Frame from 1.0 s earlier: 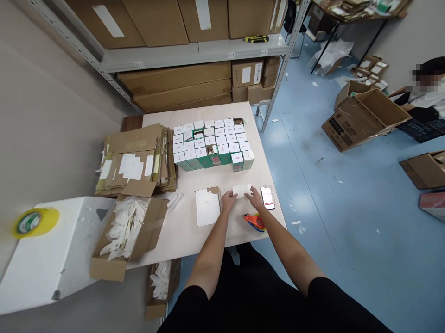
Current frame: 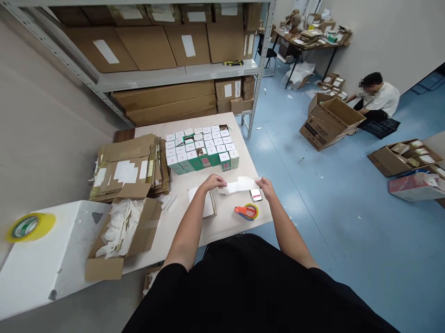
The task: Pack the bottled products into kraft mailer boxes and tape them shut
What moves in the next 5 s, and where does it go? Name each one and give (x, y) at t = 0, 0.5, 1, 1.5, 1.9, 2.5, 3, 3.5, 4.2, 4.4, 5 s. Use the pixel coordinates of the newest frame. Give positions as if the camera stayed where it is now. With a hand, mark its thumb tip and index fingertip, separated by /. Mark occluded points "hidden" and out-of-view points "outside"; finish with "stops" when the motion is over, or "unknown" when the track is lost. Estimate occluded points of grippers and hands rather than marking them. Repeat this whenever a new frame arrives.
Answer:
white shipping label: (241, 186) (232, 188) (209, 196) (195, 188) (195, 187) (202, 198) (204, 193) (204, 199) (117, 252) (72, 300) outside
label backing paper: hidden hidden hidden hidden hidden hidden hidden hidden (171, 219) (141, 257) outside
left hand: (228, 187)/(226, 185) (227, 183)/(228, 185) (206, 203)/(205, 202) (193, 197)/(194, 196) (194, 196)/(194, 195) (204, 195)/(203, 191) (198, 193)/(209, 194) (201, 200)/(202, 200) (99, 270)/(111, 266) (61, 319)/(81, 304) outside
right hand: (255, 181)/(259, 184) (242, 184)/(244, 180) (213, 188)/(210, 183) (211, 197)/(212, 198) (210, 196)/(212, 197) (208, 195)/(210, 195) (212, 195)/(214, 196) (211, 197)/(214, 200) (176, 225)/(184, 225) (143, 259)/(155, 252) outside

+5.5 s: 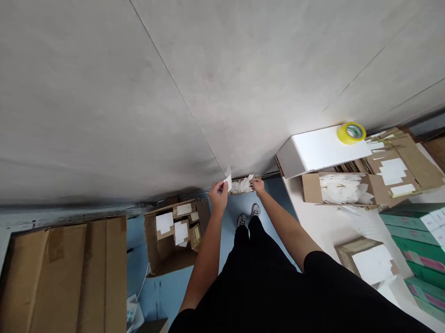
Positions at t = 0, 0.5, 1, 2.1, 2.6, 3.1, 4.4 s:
white shipping label: (228, 179) (229, 178) (234, 176) (401, 260) (431, 296) (392, 262) (377, 254)
left hand: (226, 182)/(226, 183) (226, 181)/(228, 183) (234, 185)/(236, 184) (385, 259)/(366, 242) (418, 288)/(403, 276) (380, 254)/(382, 254) (368, 247)/(370, 248)
right hand: (249, 181)/(251, 182) (242, 181)/(244, 183) (252, 180)/(250, 179) (419, 290)/(398, 282) (429, 306)/(410, 305) (383, 269)/(379, 271) (372, 262)/(367, 261)

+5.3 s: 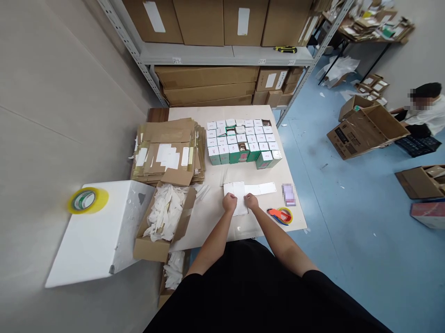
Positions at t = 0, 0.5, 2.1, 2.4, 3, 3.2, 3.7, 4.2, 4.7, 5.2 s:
small kraft mailer box: (236, 199) (236, 199) (221, 198) (225, 196) (235, 185) (235, 189) (208, 219) (173, 297) outside outside
left hand: (234, 199)/(235, 197) (234, 198)/(232, 197) (221, 211)/(211, 197) unknown
right hand: (245, 196)/(245, 199) (244, 197)/(248, 198) (229, 204)/(230, 196) (231, 212)/(231, 197) (251, 209)/(248, 190) (254, 214)/(250, 193) (234, 250)/(221, 231) outside outside outside

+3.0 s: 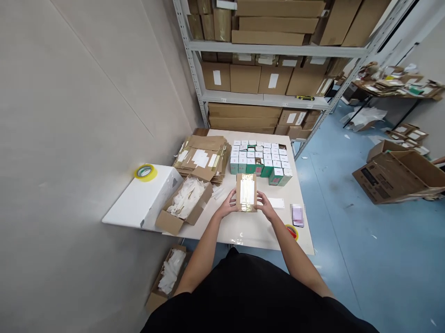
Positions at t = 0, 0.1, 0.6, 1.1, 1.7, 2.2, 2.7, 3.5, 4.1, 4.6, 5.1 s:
small kraft mailer box: (246, 192) (246, 196) (216, 217) (167, 283) outside outside outside hidden hidden hidden hidden
left hand: (241, 209)/(236, 188) (241, 214)/(235, 193) (217, 251)/(203, 228) outside outside outside outside (215, 228)/(205, 218) (235, 198)/(233, 189) (241, 190)/(242, 182) (264, 208)/(266, 201)
right hand: (255, 207)/(256, 191) (257, 210)/(257, 193) (233, 235)/(226, 216) outside/(146, 312) outside outside outside (236, 221)/(233, 208) (253, 199)/(254, 190) (259, 198)/(262, 190) (292, 225)/(296, 219)

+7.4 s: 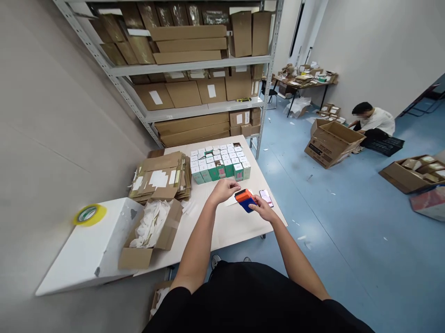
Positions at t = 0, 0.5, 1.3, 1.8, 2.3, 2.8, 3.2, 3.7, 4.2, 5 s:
orange and blue tape dispenser: (245, 200) (242, 200) (202, 192) (147, 219) (99, 243) (92, 246) (87, 241) stops
left hand: (243, 186)/(242, 190) (232, 180)/(235, 182) (160, 198)/(149, 184) (53, 259)/(44, 248) outside outside (17, 279)/(11, 269) (150, 201)/(151, 193) (207, 176)/(208, 170) (236, 169)/(231, 168)
right hand: (249, 204)/(248, 201) (245, 203)/(245, 200) (205, 195)/(208, 193) unknown

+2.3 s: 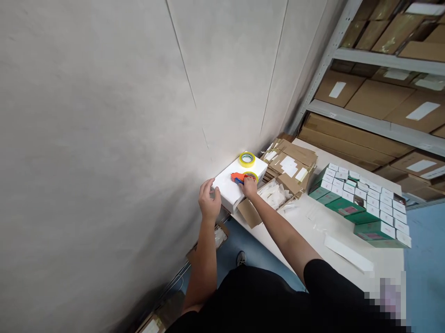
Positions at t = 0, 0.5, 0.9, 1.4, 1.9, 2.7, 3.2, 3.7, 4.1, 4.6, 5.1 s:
green and white product box: (375, 231) (375, 231) (375, 231) (375, 231) (375, 231) (372, 221) (360, 217) (352, 211) (319, 224) (311, 232) (306, 226)
left hand: (216, 188)/(216, 179) (224, 183)/(224, 173) (236, 178)/(236, 169) (314, 194)/(318, 187) (374, 216)/(377, 210) (375, 222)/(365, 212) (363, 218)/(361, 210) (353, 213)/(349, 203) (320, 225)/(318, 215) (311, 231)/(307, 225) (311, 225)/(309, 218)
right hand: (240, 183)/(243, 180) (237, 181)/(239, 178) (253, 181)/(254, 172) (336, 214)/(339, 207) (396, 232)/(397, 225) (391, 233)/(393, 226) (373, 222)/(372, 217) (367, 220)/(366, 214) (329, 230)/(329, 225) (321, 237)/(323, 228) (318, 245)/(319, 234)

